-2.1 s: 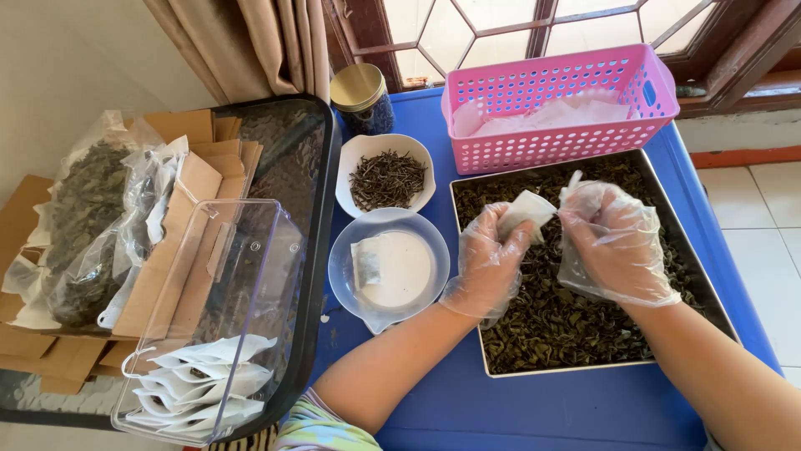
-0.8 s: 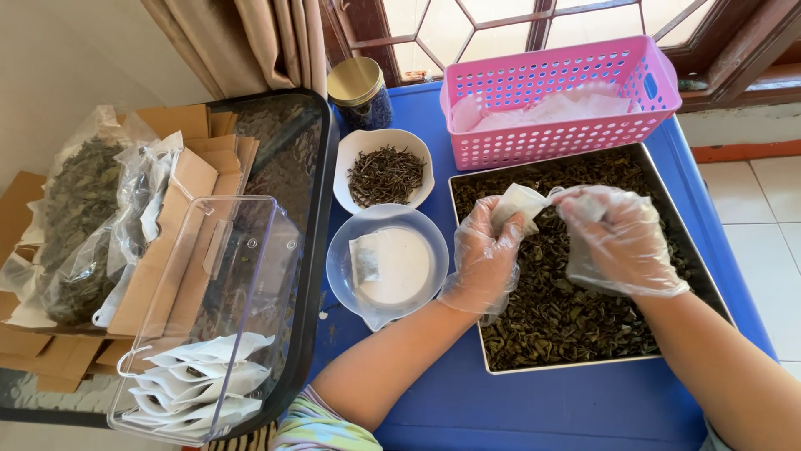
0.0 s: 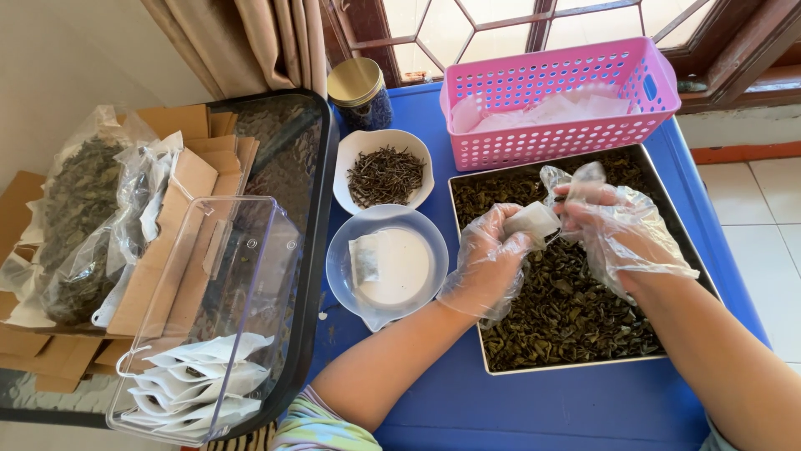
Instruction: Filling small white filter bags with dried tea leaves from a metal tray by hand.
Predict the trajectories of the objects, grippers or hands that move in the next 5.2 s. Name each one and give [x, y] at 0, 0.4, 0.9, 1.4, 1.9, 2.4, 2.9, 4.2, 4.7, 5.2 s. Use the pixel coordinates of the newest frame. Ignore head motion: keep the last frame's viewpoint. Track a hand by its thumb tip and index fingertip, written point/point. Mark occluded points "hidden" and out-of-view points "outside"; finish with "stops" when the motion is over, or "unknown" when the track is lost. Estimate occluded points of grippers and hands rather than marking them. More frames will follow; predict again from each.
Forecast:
white filter bag: [532, 223] [530, 222] [528, 222] [529, 223] [531, 221] [535, 222] [532, 219] [546, 236] [428, 259] [418, 259]
left hand: [525, 239]/[532, 220] [522, 236]/[528, 217] [523, 236]/[532, 219] [532, 238]/[532, 220] [538, 240]/[535, 211] [530, 220]/[538, 205] [522, 216]/[530, 207] [536, 247]/[519, 221] [567, 317]/[554, 333] [575, 337]/[557, 353]
right hand: [566, 207]/[557, 195] [568, 203]/[552, 196] [564, 217]/[558, 206] [561, 221]/[558, 209] [566, 209]/[567, 205] [560, 216]/[557, 212] [554, 221]/[553, 225] [562, 232]/[554, 226] [438, 266]/[451, 266] [461, 235]/[466, 227]

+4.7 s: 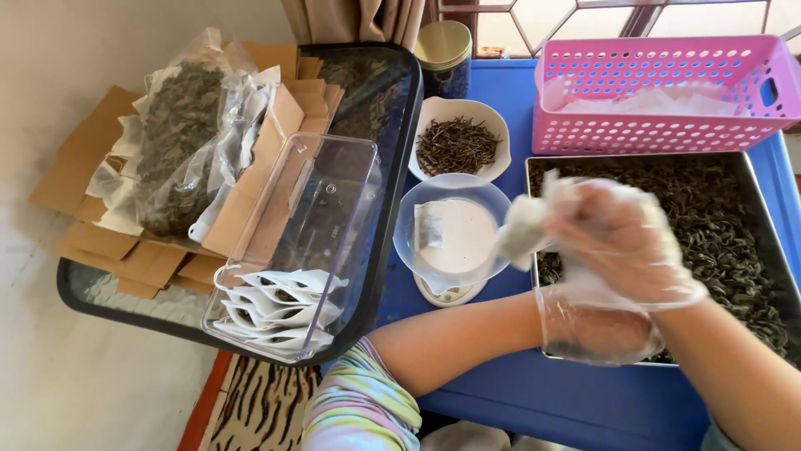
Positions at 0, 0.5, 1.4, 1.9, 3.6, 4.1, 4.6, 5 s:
white filter bag: [522, 231] [488, 236] stops
left hand: [640, 316]/[623, 329] [645, 337]/[620, 349] [637, 311]/[625, 328] [649, 338]/[639, 334] [615, 390]/[608, 351] [632, 398]/[609, 348] [662, 376]/[668, 351] [663, 362]/[666, 333]
right hand: [545, 236]/[562, 238] [545, 215]/[551, 209] [567, 248]/[599, 252] [563, 245]/[599, 251] [670, 153]/[644, 85] [675, 80]/[663, 85] [732, 76]/[720, 65] [710, 74]/[729, 67]

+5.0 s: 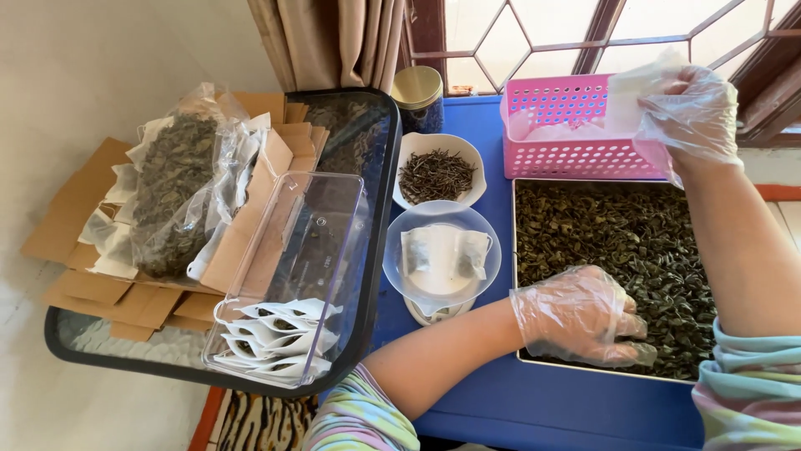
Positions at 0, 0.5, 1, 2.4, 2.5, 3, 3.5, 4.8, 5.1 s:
white filter bag: [631, 100] [610, 159] [605, 224] [594, 232] [598, 228] [617, 225] [616, 232] [612, 229] [609, 232]
left hand: [638, 356]/[639, 331] [636, 275]/[641, 241] [611, 247]/[591, 221] [582, 223]/[585, 232] [595, 232]/[582, 216] [602, 244]/[611, 236] [604, 231]/[609, 207] [608, 232]/[611, 219] [596, 229]/[598, 221]
right hand: [645, 101]/[659, 95] [630, 133]/[636, 162] [620, 238]/[620, 227] [613, 229]/[604, 224] [613, 234]/[617, 207] [618, 235]/[629, 202] [627, 224]/[625, 203] [618, 239]/[625, 216] [619, 231]/[630, 210]

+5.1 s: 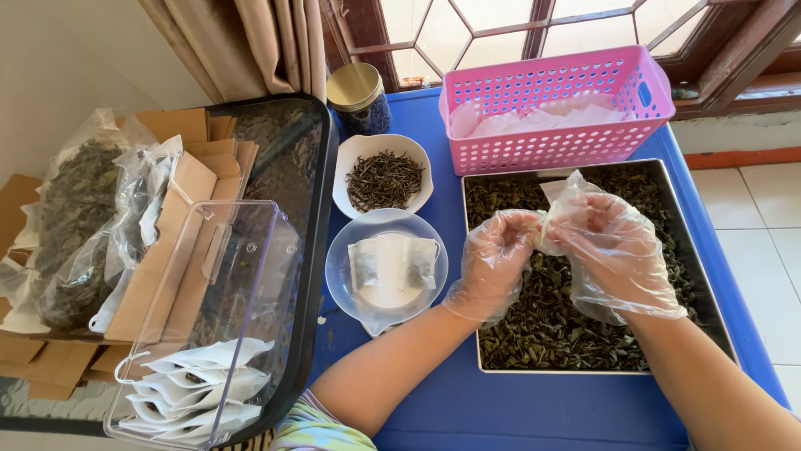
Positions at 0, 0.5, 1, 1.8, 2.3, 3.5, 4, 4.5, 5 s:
white filter bag: [548, 233] [550, 228] [542, 223] [541, 223] [546, 223] [540, 237] [545, 242] [544, 249] [544, 255]
left hand: [535, 230]/[538, 221] [540, 241]/[546, 240] [545, 238]/[538, 236] [542, 238]/[537, 233] [538, 241]/[536, 228] [539, 236]/[539, 225] [526, 249]/[537, 227] [534, 258]/[549, 246] [548, 253]/[555, 227]
right hand: [556, 232]/[567, 208] [550, 237]/[559, 220] [553, 239]/[564, 211] [555, 234]/[557, 236] [561, 235]/[561, 225] [549, 250]/[538, 241] [534, 260]/[535, 259] [525, 258]/[526, 257] [543, 253]/[537, 245]

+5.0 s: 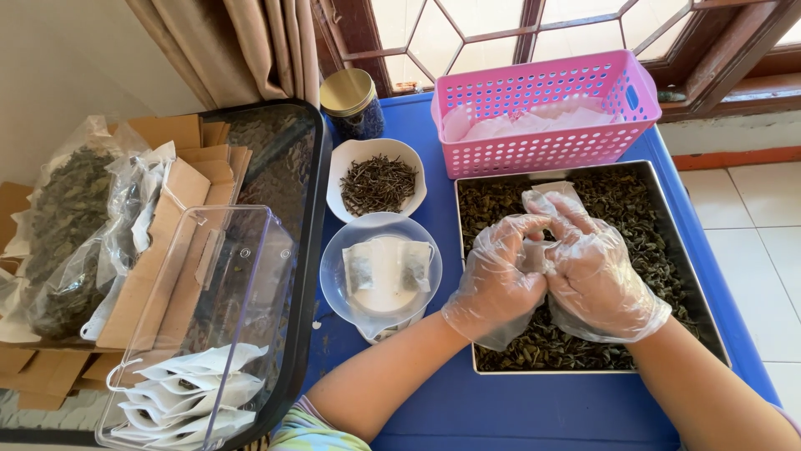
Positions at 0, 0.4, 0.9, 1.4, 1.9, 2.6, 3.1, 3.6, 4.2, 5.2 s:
white filter bag: [536, 256] [546, 268] [538, 267] [509, 234] [508, 234] [516, 238] [529, 251] [528, 246] [507, 236] [532, 252]
left hand: [539, 254]/[546, 228] [543, 271]/[555, 251] [545, 261]/[541, 270] [516, 247]/[517, 236] [515, 243]/[517, 237] [523, 248]/[525, 251] [539, 257]/[538, 254] [538, 255]/[539, 251] [519, 239]/[520, 227] [542, 256]/[537, 257]
right hand: [535, 254]/[529, 246] [532, 272]/[545, 283] [558, 268]/[526, 272] [533, 278]/[530, 253] [552, 254]/[543, 242] [568, 233]/[567, 223] [557, 249]/[566, 251] [563, 236]/[564, 236] [523, 279]/[523, 279] [567, 241]/[567, 240]

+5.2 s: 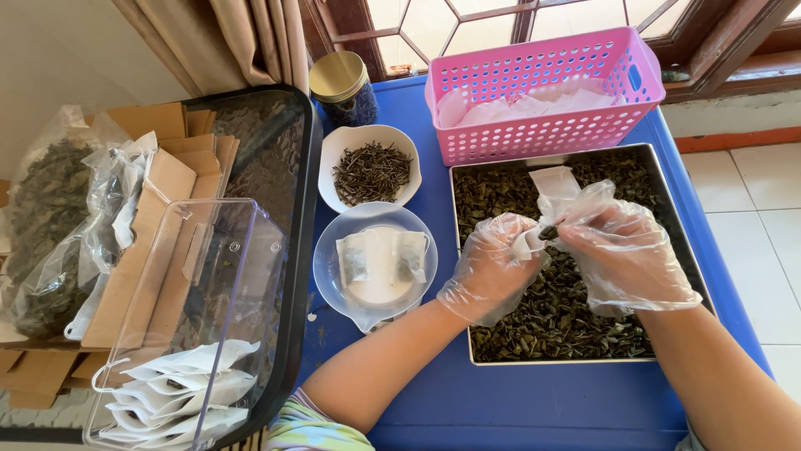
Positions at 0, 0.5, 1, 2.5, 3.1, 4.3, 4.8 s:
white filter bag: [529, 242] [531, 240] [505, 224] [534, 248] [531, 242] [541, 248] [538, 235]
left hand: [539, 245]/[534, 247] [537, 247]/[542, 243] [522, 225]/[520, 231] [548, 252]/[545, 252] [546, 250]/[547, 239] [556, 248]/[558, 231] [547, 244]/[536, 222]
right hand: [565, 230]/[565, 229] [562, 229]/[558, 223] [558, 246]/[564, 257] [555, 240]/[558, 240] [573, 223]/[558, 228] [535, 268]/[542, 272] [534, 251]/[536, 248]

